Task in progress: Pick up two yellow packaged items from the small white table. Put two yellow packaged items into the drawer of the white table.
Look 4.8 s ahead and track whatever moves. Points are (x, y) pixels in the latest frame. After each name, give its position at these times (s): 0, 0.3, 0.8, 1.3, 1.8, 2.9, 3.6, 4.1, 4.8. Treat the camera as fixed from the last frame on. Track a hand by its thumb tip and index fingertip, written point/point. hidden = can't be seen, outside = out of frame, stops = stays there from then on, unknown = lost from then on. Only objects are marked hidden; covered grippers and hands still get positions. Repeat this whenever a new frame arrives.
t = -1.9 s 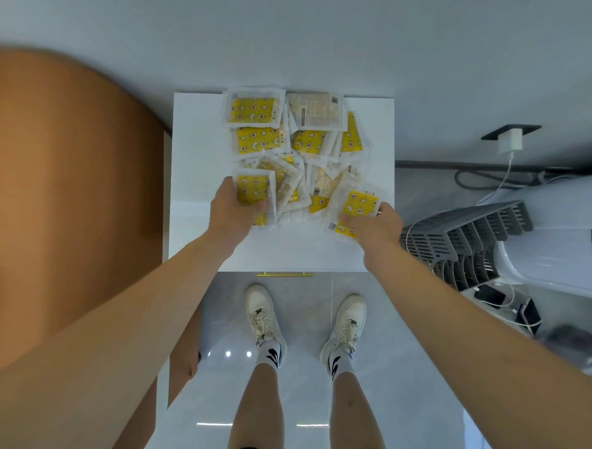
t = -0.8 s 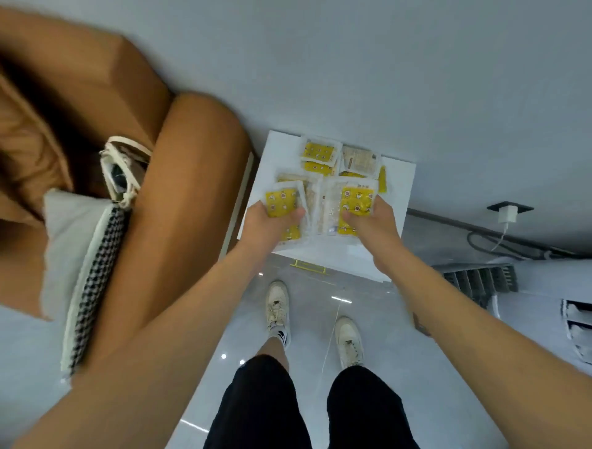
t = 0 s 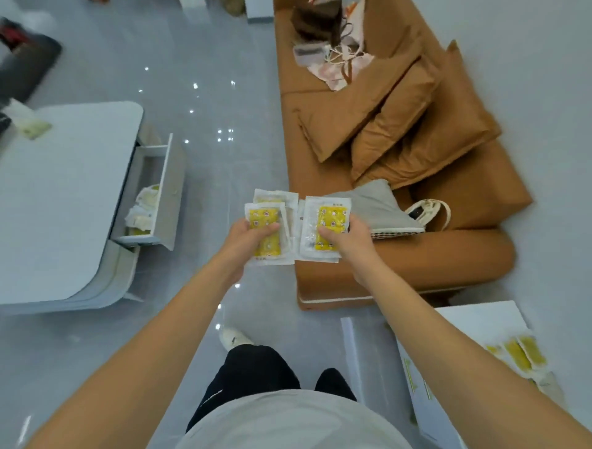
bunch of yellow packets: (269, 229) (141, 209) (102, 202) (132, 220) (124, 211) hidden hidden hidden hidden
bunch of yellow packets: (327, 229) (190, 187) (128, 179) (141, 202) (136, 198) (136, 198) hidden hidden hidden
left hand: (279, 227)/(278, 222) (146, 203)/(146, 204) (104, 197)/(101, 197) (132, 220)/(131, 219) (126, 212)/(117, 214) (153, 132)/(164, 113) (408, 438)/(437, 410) (500, 422)/(519, 401) (514, 367)/(524, 355)
right hand: (319, 230)/(324, 220) (188, 193)/(190, 184) (131, 182)/(128, 175) (143, 200)/(140, 194) (137, 196)/(136, 192) (161, 138)/(181, 127) outside outside (523, 403)/(539, 403)

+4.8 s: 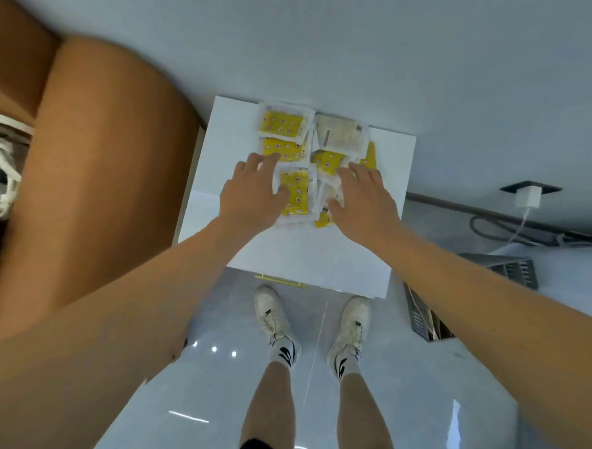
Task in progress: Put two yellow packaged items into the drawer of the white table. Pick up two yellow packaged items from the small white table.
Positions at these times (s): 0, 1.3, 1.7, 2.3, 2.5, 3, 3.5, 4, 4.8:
yellow patterned packet: (283, 123) (278, 153) (260, 159) hidden hidden hidden hidden outside outside
yellow packet with pale printed back: (340, 135) (336, 156) (340, 159) hidden hidden hidden hidden outside outside
left hand: (283, 183)/(276, 152) (286, 164)/(266, 148) (267, 146)/(256, 142) unknown
right hand: (334, 199)/(343, 172) (330, 165)/(351, 147) (338, 150)/(347, 141) unknown

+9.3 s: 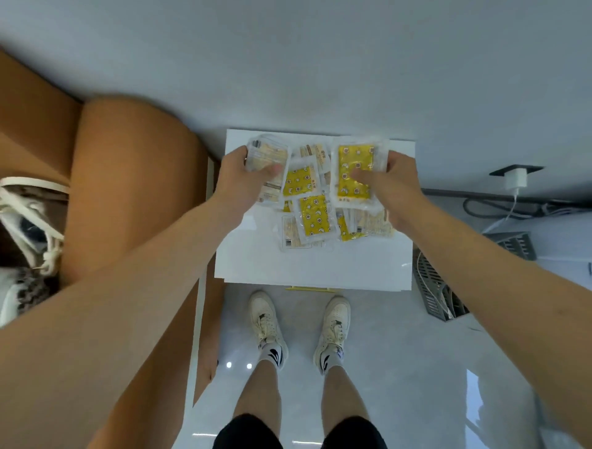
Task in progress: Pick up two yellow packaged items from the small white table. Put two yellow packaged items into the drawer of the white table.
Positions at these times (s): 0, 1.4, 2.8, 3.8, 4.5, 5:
yellow packet with pale printed back: (266, 169) hidden outside hidden hidden hidden
yellow patterned packet: (357, 172) hidden outside hidden hidden hidden

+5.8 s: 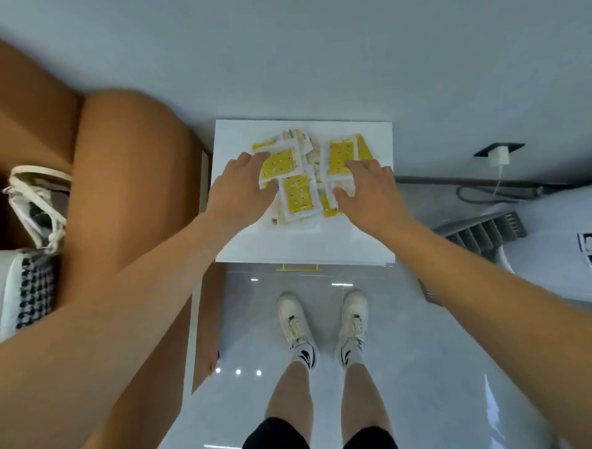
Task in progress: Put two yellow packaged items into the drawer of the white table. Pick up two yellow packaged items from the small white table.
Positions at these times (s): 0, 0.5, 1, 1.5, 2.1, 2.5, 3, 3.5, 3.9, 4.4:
bunch of yellow packets: (279, 163) (281, 161) (277, 165) (270, 167) (218, 207) outside hidden outside outside outside
bunch of yellow packets: (341, 157) (341, 155) (345, 150) (341, 149) (316, 148) outside outside outside outside outside
left hand: (273, 177)/(266, 151) (287, 170)/(271, 139) (287, 170)/(257, 153) (270, 175)/(257, 163) (220, 213)/(194, 205) outside unknown
right hand: (338, 188)/(349, 162) (330, 165)/(362, 144) (337, 164)/(359, 146) (339, 162)/(352, 145) (318, 174)/(333, 151) outside unknown

